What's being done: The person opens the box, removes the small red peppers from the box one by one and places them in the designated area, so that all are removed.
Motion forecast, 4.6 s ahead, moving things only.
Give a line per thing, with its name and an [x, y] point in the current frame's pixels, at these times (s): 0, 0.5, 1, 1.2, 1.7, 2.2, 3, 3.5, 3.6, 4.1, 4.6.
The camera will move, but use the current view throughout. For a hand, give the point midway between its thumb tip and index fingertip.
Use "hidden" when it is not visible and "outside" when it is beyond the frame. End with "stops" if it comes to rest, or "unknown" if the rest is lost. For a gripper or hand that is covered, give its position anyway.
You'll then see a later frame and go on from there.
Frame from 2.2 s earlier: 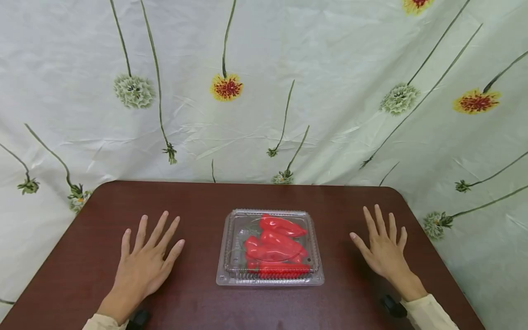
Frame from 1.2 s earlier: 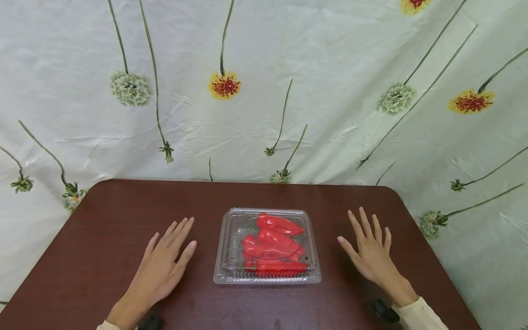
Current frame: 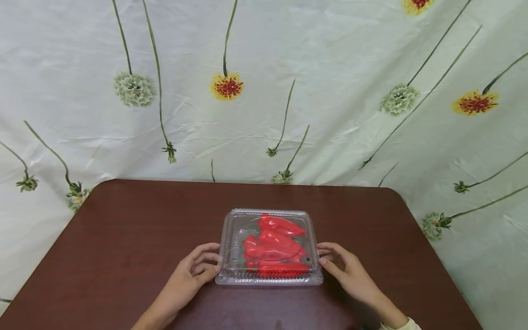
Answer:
clear plastic clamshell box: [269, 247] [269, 248] [269, 247] [269, 248] [269, 249] [269, 249] [269, 248] [268, 244] [269, 241] [267, 234] [265, 234]
left hand: [211, 254] [212, 258] [213, 259] [214, 260] [214, 263] [214, 265] [213, 250] [212, 220] [213, 214] [217, 201] [219, 210]

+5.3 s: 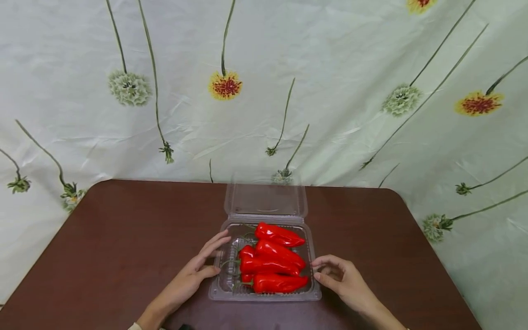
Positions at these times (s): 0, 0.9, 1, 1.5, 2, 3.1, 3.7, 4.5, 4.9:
small red pepper: [267, 266] [267, 266] [267, 266] [267, 266] [264, 266] [265, 265] [274, 258] [300, 233] [317, 219]
right hand: [302, 269] [281, 251] [273, 251] [249, 259] [247, 268] [248, 264] [257, 252] [284, 222] [303, 205]

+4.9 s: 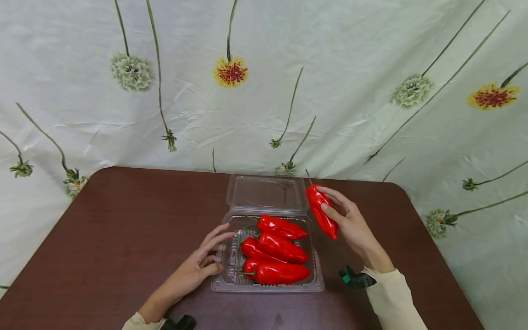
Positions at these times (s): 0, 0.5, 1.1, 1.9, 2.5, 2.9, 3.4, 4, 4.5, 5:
small red pepper: [322, 212] [330, 205] [326, 205] [323, 207] [321, 207] stops
right hand: [307, 197] [317, 191] [313, 197] [312, 198] [315, 196] [319, 195] [313, 193] [272, 232] [261, 250] [261, 256]

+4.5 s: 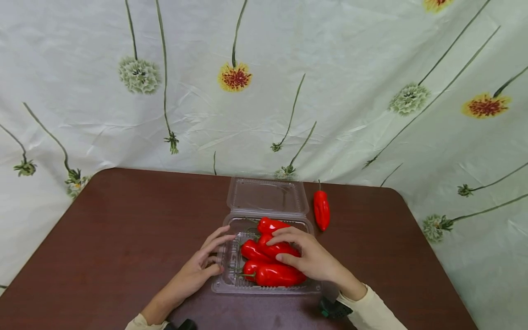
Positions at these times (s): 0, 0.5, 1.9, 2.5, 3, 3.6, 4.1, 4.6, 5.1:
small red pepper: [281, 249] [280, 252] [311, 221] [331, 208] [339, 203] [348, 205] [347, 208] [342, 209] [338, 209]
right hand: [262, 252] [262, 257] [294, 214] [312, 196] [322, 190] [330, 194] [331, 196] [330, 195] [325, 198]

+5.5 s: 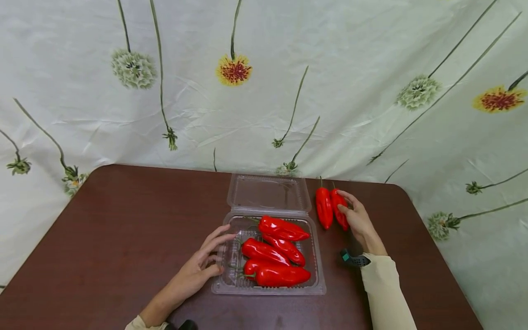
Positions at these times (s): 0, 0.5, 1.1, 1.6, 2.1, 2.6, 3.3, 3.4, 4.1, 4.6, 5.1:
small red pepper: [281, 276] [281, 276] [281, 276] [281, 276] [281, 276] [279, 276] [279, 275] [280, 275] [282, 270] [287, 259] [309, 235]
right hand: [327, 197] [329, 195] [315, 193] [283, 225] [268, 260] [267, 266] [264, 271] [264, 272] [265, 266] [271, 252] [294, 228]

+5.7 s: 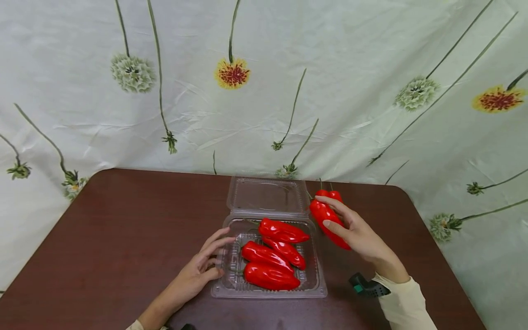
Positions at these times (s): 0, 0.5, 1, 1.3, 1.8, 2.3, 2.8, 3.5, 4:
small red pepper: [329, 224] [345, 212] [355, 207] [355, 209] [354, 209] [350, 211] [350, 211] [350, 211] hidden
right hand: [309, 211] [325, 196] [339, 191] [340, 194] [339, 195] [339, 199] [343, 197] [336, 193] [309, 200]

